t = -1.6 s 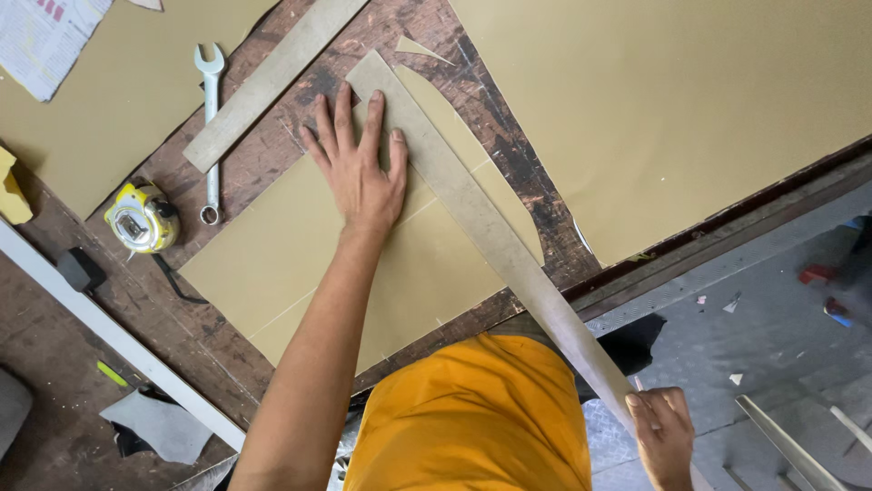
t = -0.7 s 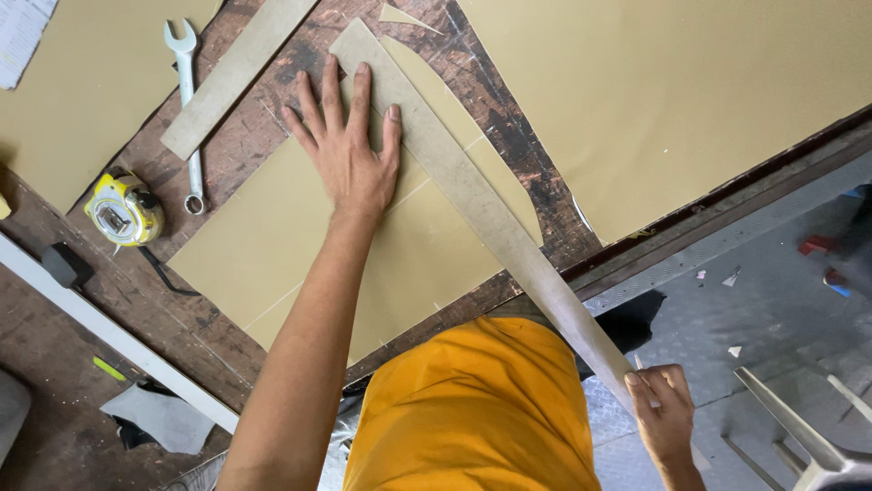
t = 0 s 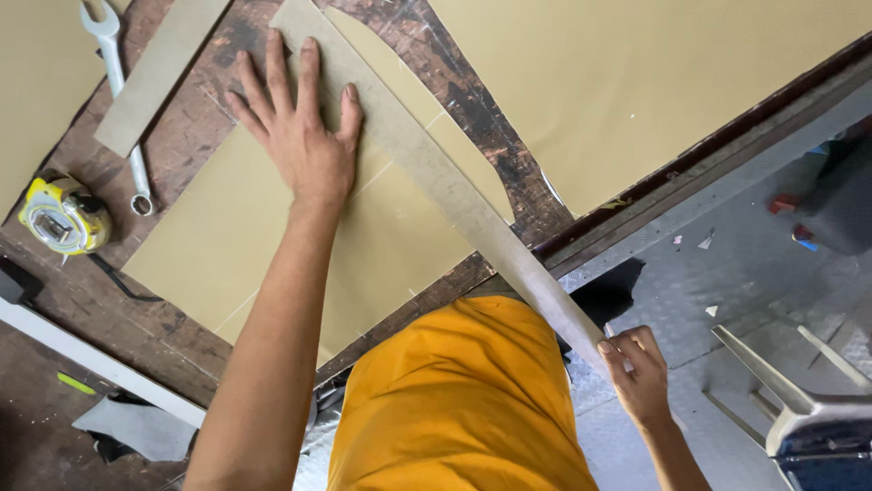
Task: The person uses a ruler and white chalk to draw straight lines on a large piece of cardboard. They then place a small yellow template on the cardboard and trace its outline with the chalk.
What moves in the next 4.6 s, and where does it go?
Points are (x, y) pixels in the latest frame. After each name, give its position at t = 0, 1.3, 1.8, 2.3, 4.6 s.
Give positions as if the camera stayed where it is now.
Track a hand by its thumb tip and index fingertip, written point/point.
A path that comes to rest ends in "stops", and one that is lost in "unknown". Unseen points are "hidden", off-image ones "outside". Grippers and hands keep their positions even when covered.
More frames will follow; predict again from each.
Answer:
long wide metal ruler: (477, 221) (473, 227) (460, 221) (456, 205) (468, 212)
white chalk stick: (609, 331) (329, 12) (438, 143) (523, 244) (512, 215)
left hand: (349, 91)/(311, 43) (407, 151)/(303, 41) (405, 152)/(304, 42) (405, 145)/(305, 39) (412, 144)/(355, 89)
right hand: (602, 342)/(605, 341) (335, 25)/(328, 5) (404, 108)/(401, 104) (534, 247)/(528, 238) (524, 213)/(523, 216)

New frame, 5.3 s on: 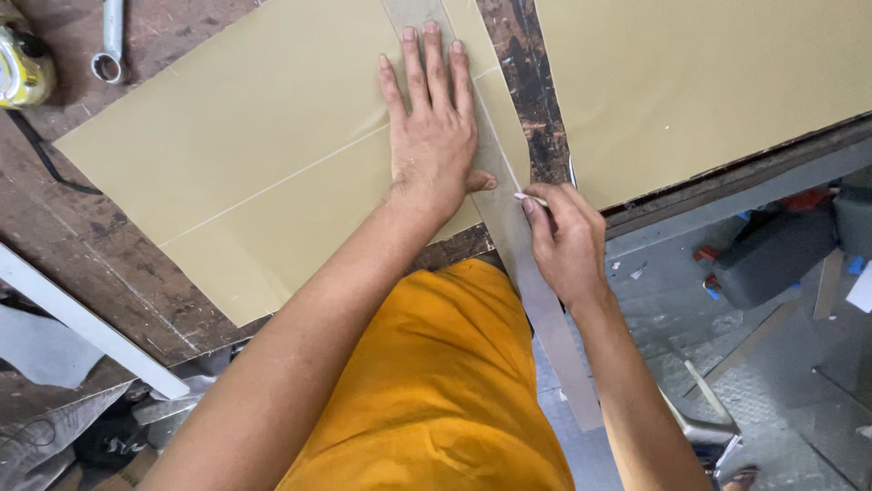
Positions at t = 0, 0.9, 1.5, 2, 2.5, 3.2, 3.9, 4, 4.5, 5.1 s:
long wide metal ruler: (499, 198) (494, 193) (494, 198) (501, 200) (733, 140) (511, 136) (431, 165) (427, 166) (430, 156) (429, 155)
white chalk stick: (527, 198) (524, 194) hidden hidden (692, 320) hidden hidden hidden hidden hidden
left hand: (485, 187)/(450, 39) (483, 185)/(451, 40) (482, 185)/(451, 37) (490, 174)/(453, 40) (309, 175)/(270, 133) (316, 71)/(293, 14) (366, 40)/outside (368, 40)/outside (371, 35)/outside (374, 41)/outside
right hand: (529, 197)/(527, 184) (527, 192)/(520, 184) (544, 212)/(541, 208) (538, 288)/(538, 275) (672, 305)/(678, 298) (560, 292)/(560, 280) (500, 288)/(504, 278) stops

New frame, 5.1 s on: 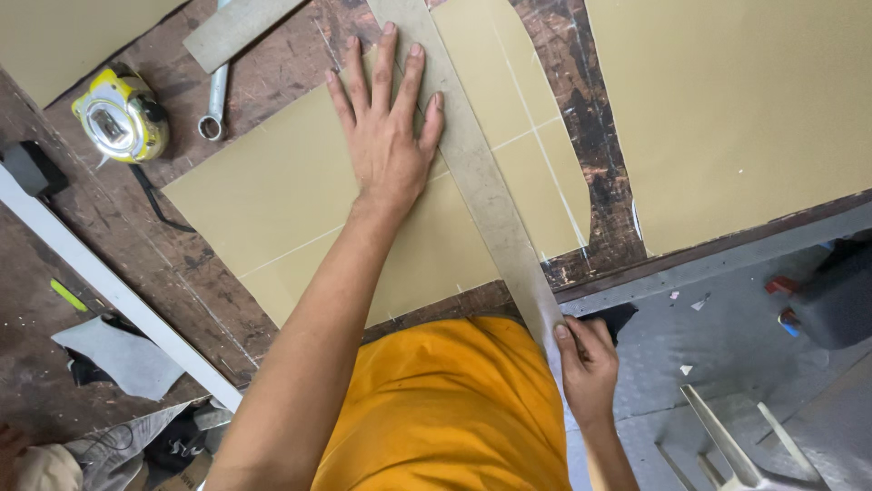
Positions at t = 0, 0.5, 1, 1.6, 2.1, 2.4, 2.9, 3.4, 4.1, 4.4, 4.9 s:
long wide metal ruler: (488, 202) (486, 186) (491, 194) (499, 219) (498, 214) (498, 209) (487, 190) (392, 211) (398, 216) stops
white chalk stick: hidden hidden hidden (448, 16) (519, 199) (551, 282) (598, 307) (521, 342) (510, 347) stops
left hand: (439, 101)/(420, 49) (475, 176)/(413, 42) (474, 175)/(413, 44) (470, 178)/(414, 41) (471, 177)/(416, 44) (471, 175)/(420, 47) (471, 174)/(409, 50) (375, 167)/(302, 105) (365, 166)/(319, 114) (369, 162)/(323, 112) (366, 164)/(341, 125)
right hand: (560, 330)/(562, 320) (565, 326)/(566, 319) (593, 321)/(594, 308) (463, 21)/(456, 5) (497, 126)/(484, 114) (570, 295)/(553, 270) (542, 349)/(582, 307) (481, 378)/(507, 340) (469, 375)/(495, 341) stops

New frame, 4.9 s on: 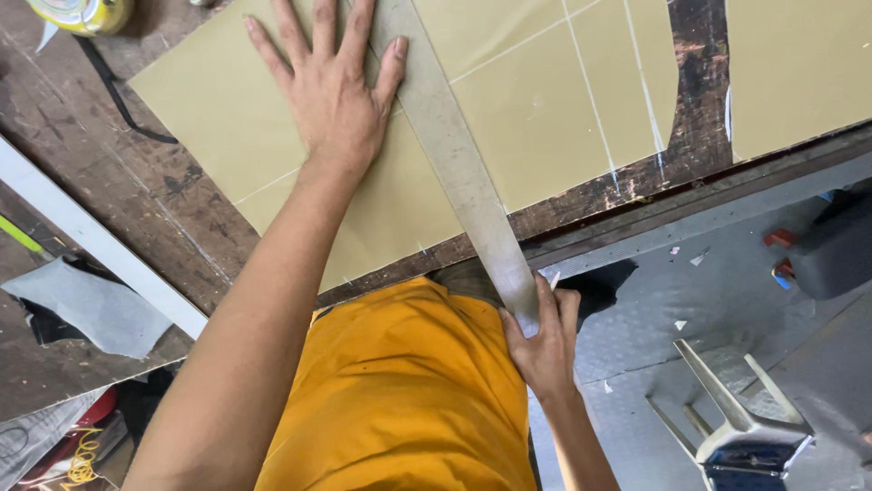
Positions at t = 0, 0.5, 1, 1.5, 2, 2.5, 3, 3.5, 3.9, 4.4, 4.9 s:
long wide metal ruler: (439, 123) (441, 125) (451, 154) (446, 150) (453, 161) (455, 160) (436, 106) (353, 161) (359, 175) stops
white chalk stick: (555, 281) (556, 280) (578, 260) outside (467, 97) (511, 199) (543, 271) (475, 303) (477, 315) stops
left hand: (400, 47)/outside (425, 131)/outside (428, 132)/outside (425, 130)/outside (426, 124)/outside (423, 126)/outside (425, 132)/outside (325, 124)/(261, 48) stops
right hand: (504, 317)/(538, 275) (505, 316)/(540, 274) (556, 279)/(558, 253) outside outside (565, 270)/(553, 249) (493, 308)/(531, 268) (435, 339)/(461, 298) stops

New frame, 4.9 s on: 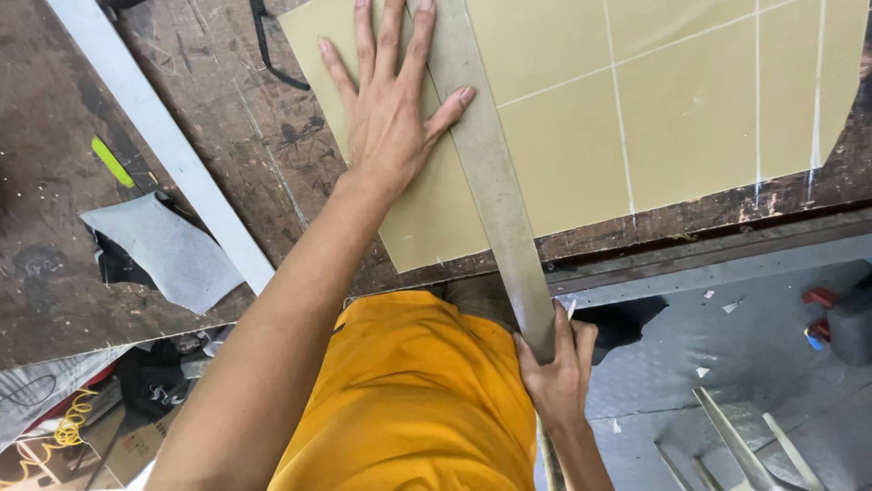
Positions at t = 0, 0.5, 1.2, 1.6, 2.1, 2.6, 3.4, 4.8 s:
long wide metal ruler: (484, 150) (485, 145) (485, 148) (484, 147) (486, 147) (480, 141) (479, 125) hidden
white chalk stick: (571, 310) (571, 308) (571, 307) (567, 310) (567, 311) (559, 296) (569, 298) outside
left hand: (472, 93)/(425, 0) (473, 93)/(430, 3) (473, 91)/(428, 17) (475, 108)/(429, 19) (476, 139)/(426, 4) (478, 133)/(421, 5) (484, 125)/outside (446, 75)/outside
right hand: (518, 338)/(557, 300) (519, 338)/(558, 301) (519, 336)/(557, 299) (514, 338)/(552, 301) (513, 337)/(553, 300) (506, 328)/(546, 291) (523, 335)/(556, 302) outside

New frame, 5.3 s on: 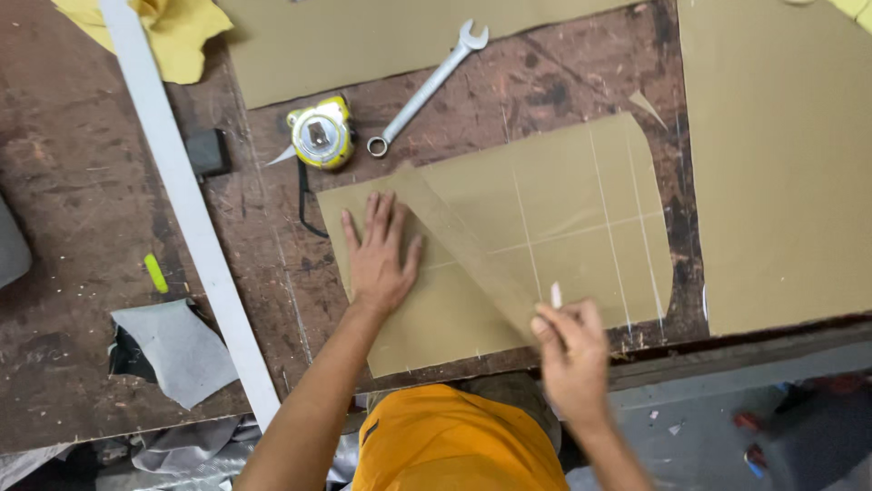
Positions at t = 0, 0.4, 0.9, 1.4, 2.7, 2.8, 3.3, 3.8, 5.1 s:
short narrow metal ruler: (480, 266) (454, 266) (447, 275) (450, 269) (448, 276) (449, 276) (446, 273) (449, 270) (449, 285)
white chalk stick: (556, 296) (496, 306) (507, 384) (508, 379) (504, 383) (504, 384) (503, 384) (505, 377) hidden
left hand: (418, 238)/(401, 202) (437, 226)/(429, 189) (435, 223)/(428, 188) (433, 220)/(425, 187) (434, 226)/(425, 189) (434, 226)/(425, 190) (433, 226)/(424, 190) (452, 266)/(423, 185) (446, 283)/(422, 187)
right hand: (536, 319)/(538, 302) (472, 335)/(485, 311) (465, 400)/(492, 379) (469, 396)/(493, 377) (464, 401)/(489, 380) (465, 401)/(490, 380) (462, 402)/(488, 381) (464, 396)/(490, 374) (458, 217)/(445, 204)

